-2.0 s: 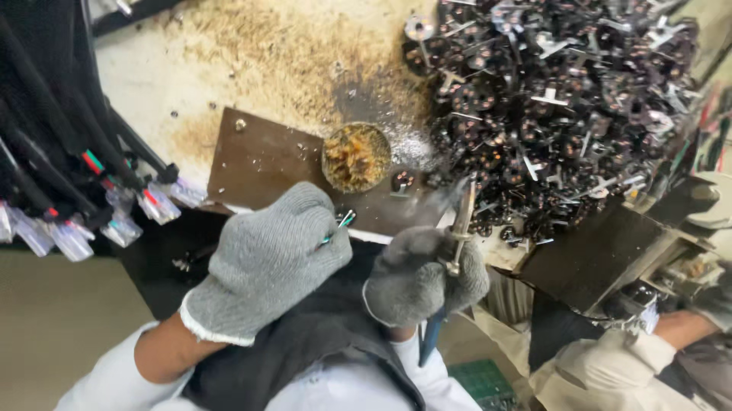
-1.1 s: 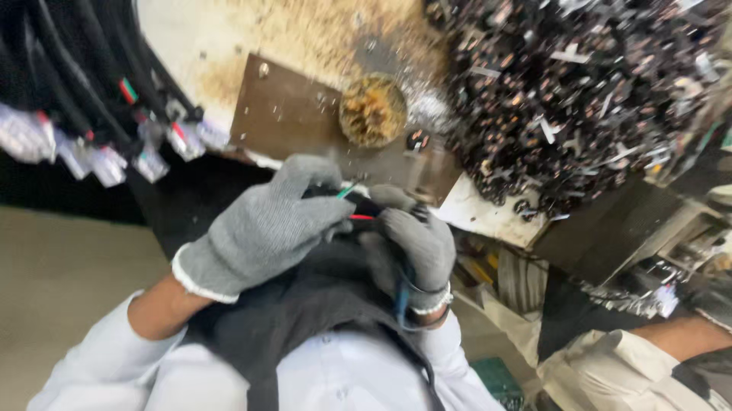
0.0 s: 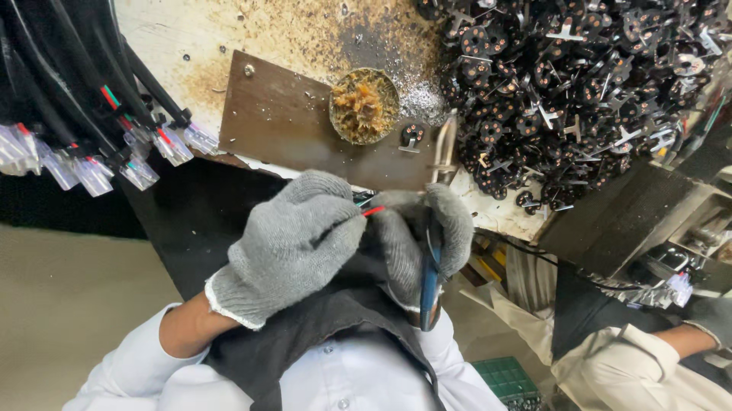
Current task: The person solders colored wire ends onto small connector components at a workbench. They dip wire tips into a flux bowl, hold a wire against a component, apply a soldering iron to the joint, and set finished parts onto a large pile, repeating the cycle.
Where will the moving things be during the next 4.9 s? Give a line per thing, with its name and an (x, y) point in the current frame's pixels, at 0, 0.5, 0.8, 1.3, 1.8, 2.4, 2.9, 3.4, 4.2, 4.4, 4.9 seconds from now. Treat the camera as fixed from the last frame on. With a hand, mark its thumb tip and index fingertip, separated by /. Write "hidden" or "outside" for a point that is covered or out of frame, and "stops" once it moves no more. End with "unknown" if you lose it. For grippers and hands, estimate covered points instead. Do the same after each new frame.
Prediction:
blue-handled soldering iron: (435, 217) (427, 206) (419, 227) (392, 208) (377, 204) (386, 196) (393, 202) (390, 211) (423, 258) (429, 262) (419, 261)
black cable with colored wires: (364, 211) (298, 154) (301, 207) (305, 191) (335, 170) (342, 170) (326, 190) (328, 191) (335, 194) (334, 200) (332, 202)
small round black connector: (364, 198) (332, 146) hidden hidden hidden (357, 182) (348, 170) (345, 174) (346, 175) (345, 182) (345, 183)
left hand: (360, 222)/(355, 207) (327, 147)/(308, 149) (326, 197)/(315, 195) (329, 175)/(323, 169) (331, 178)/(335, 177) (333, 178)/(335, 181) (342, 189)/(333, 179) (341, 186)/(332, 183) (348, 194)/(326, 199) (347, 201)/(327, 201) (343, 200)/(323, 199)
right hand: (389, 217)/(444, 196) (386, 192)/(403, 191) (352, 224)/(387, 203) (346, 192)/(356, 185) (348, 196)/(359, 191) (328, 205)/(367, 174) (358, 189)/(386, 184) (351, 196)/(368, 192) (404, 246)/(408, 235) (401, 247)/(404, 236) (391, 245)/(391, 234)

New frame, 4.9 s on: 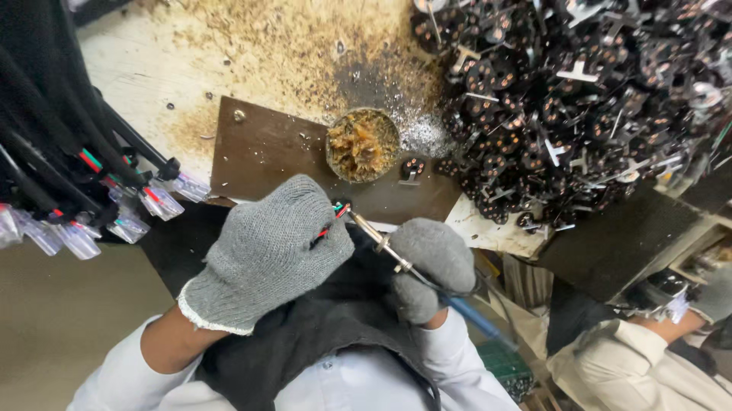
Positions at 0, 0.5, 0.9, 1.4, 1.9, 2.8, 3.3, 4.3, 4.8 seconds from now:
blue-handled soldering iron: (417, 274) (419, 262) (423, 273) (401, 278) (414, 268) (490, 223) (413, 217) (427, 211) (409, 235)
black cable with colored wires: (329, 226) (329, 221) (333, 220) (334, 219) (334, 219) (326, 213) (280, 205) (306, 205) (215, 276)
small round black connector: (342, 207) (341, 200) (344, 202) (345, 202) (344, 201) (343, 195) (307, 185) (323, 186) (196, 225)
left hand: (341, 224)/(320, 224) (341, 216)/(316, 223) (345, 223)/(324, 226) (346, 220)/(323, 222) (345, 216)/(323, 222) (341, 204)/(318, 209) (314, 196)/(291, 200) (320, 200)/(296, 203) (255, 269)/(234, 253)
right hand: (389, 258)/(390, 246) (389, 245)/(386, 239) (393, 252)/(393, 242) (381, 280)/(390, 253) (391, 267)/(394, 239) (453, 221)/(450, 200) (366, 203)/(417, 181) (407, 183)/(415, 170) (389, 205)/(393, 200)

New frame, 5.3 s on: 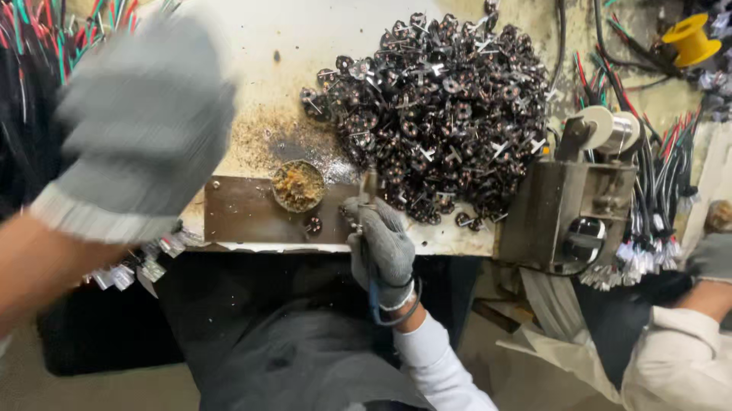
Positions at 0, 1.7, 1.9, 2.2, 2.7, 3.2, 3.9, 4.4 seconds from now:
blue-handled soldering iron: (371, 240) (430, 207) (447, 208) (395, 227) (453, 85) (479, 248) (397, 250) (395, 250)
right hand: (350, 221)/(351, 205) (419, 196)/(422, 162) (433, 209)/(437, 173) (375, 217)/(381, 184) (449, 37)/(440, 31) (443, 256)/(438, 239) (348, 272)/(379, 230) (353, 270)/(388, 223)

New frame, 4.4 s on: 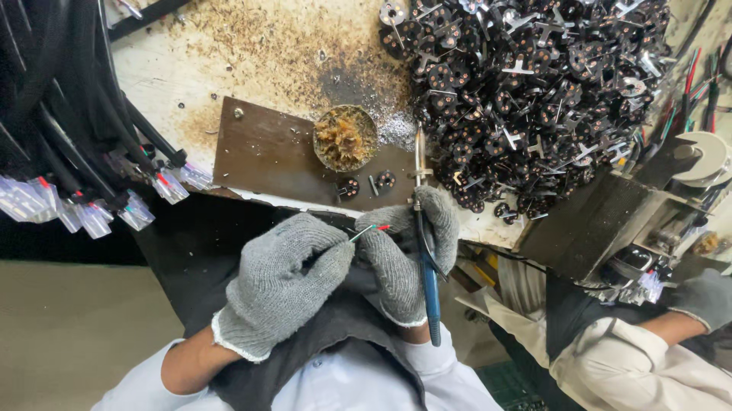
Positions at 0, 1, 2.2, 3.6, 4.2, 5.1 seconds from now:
blue-handled soldering iron: (423, 228) (377, 226) (391, 288) (394, 278) (413, 263) (464, 228)
black cable with colored wires: (358, 235) (303, 186) (324, 234) (324, 238) (323, 230) (319, 225)
left hand: (346, 252)/(341, 243) (310, 185)/(303, 183) (335, 228)/(325, 222) (335, 227)/(326, 219) (338, 228)/(324, 221) (336, 214)/(321, 211)
right hand: (371, 239)/(423, 197) (338, 215)/(354, 203) (374, 262)/(373, 249) (375, 271)/(383, 252) (369, 269)/(378, 251) (433, 218)/(406, 208)

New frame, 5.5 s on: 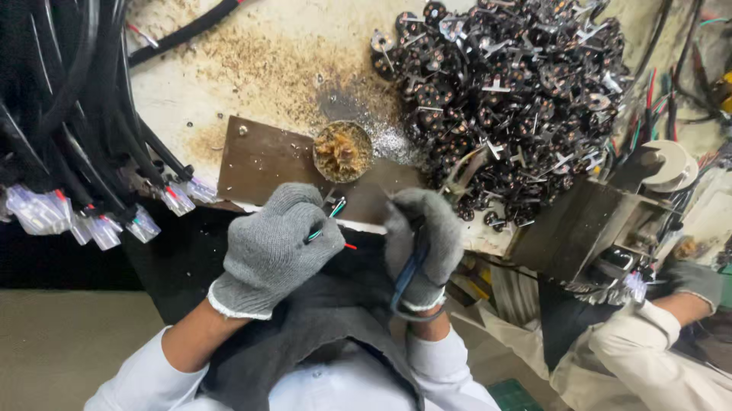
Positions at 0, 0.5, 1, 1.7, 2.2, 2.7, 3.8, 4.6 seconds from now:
blue-handled soldering iron: (432, 228) (425, 259) (409, 254) (372, 250) (370, 239) (375, 237) (411, 273) (433, 262)
black cable with colored wires: (318, 233) (325, 236) (346, 254) (329, 233) (315, 230) stops
small round black connector: (336, 202) (331, 214) (346, 236) (347, 229) (331, 213) stops
left hand: (334, 222)/(320, 220) (328, 260)/(328, 240) (343, 272)/(340, 261) (320, 238)/(319, 232) (323, 227)/(314, 221) (329, 229)/(317, 221) (337, 237)/(323, 221) (335, 236)/(318, 226)
right hand: (391, 200)/(399, 190) (385, 255)/(392, 253) (369, 254)/(405, 230) (334, 245)/(349, 231) (340, 219)/(348, 215) (355, 224)/(357, 216) (378, 272)/(379, 254) (400, 259)/(394, 245)

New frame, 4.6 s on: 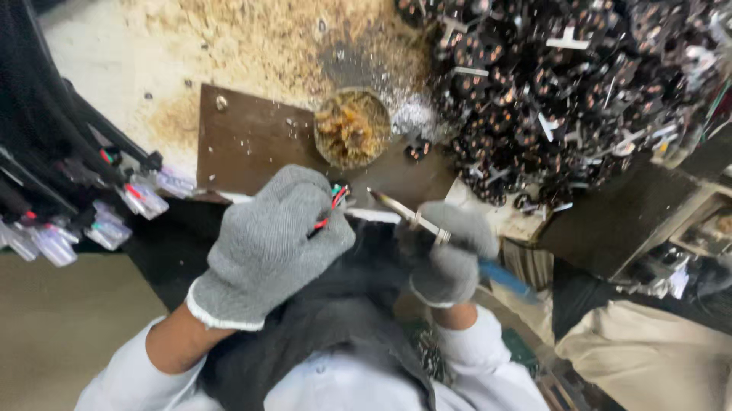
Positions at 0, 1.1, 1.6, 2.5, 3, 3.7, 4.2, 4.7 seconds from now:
blue-handled soldering iron: (452, 242) (419, 264) (412, 266) (454, 228) (482, 176) (430, 226) (419, 214) (420, 210)
black cable with colored wires: (325, 219) (329, 219) (332, 217) (310, 206) (280, 203) (288, 204) stops
small round black connector: (341, 191) (341, 192) (340, 188) (323, 183) (299, 172) (305, 172) (307, 168) (311, 173)
small round black connector: hidden hidden hidden hidden hidden (387, 216) (376, 208) (393, 176)
left hand: (343, 221)/(324, 210) (345, 220)/(329, 201) (344, 214)/(327, 204) (323, 198)/(303, 200) (301, 185)/(278, 198) (311, 187)/(287, 195) (311, 184)/(287, 191) (310, 185)/(292, 188)
right hand: (415, 238)/(409, 221) (378, 267)/(385, 239) (382, 265)/(384, 242) (426, 204)/(433, 188) (456, 167)/(468, 147) (416, 198)/(410, 201) (411, 183)/(425, 181) (390, 186)/(410, 175)

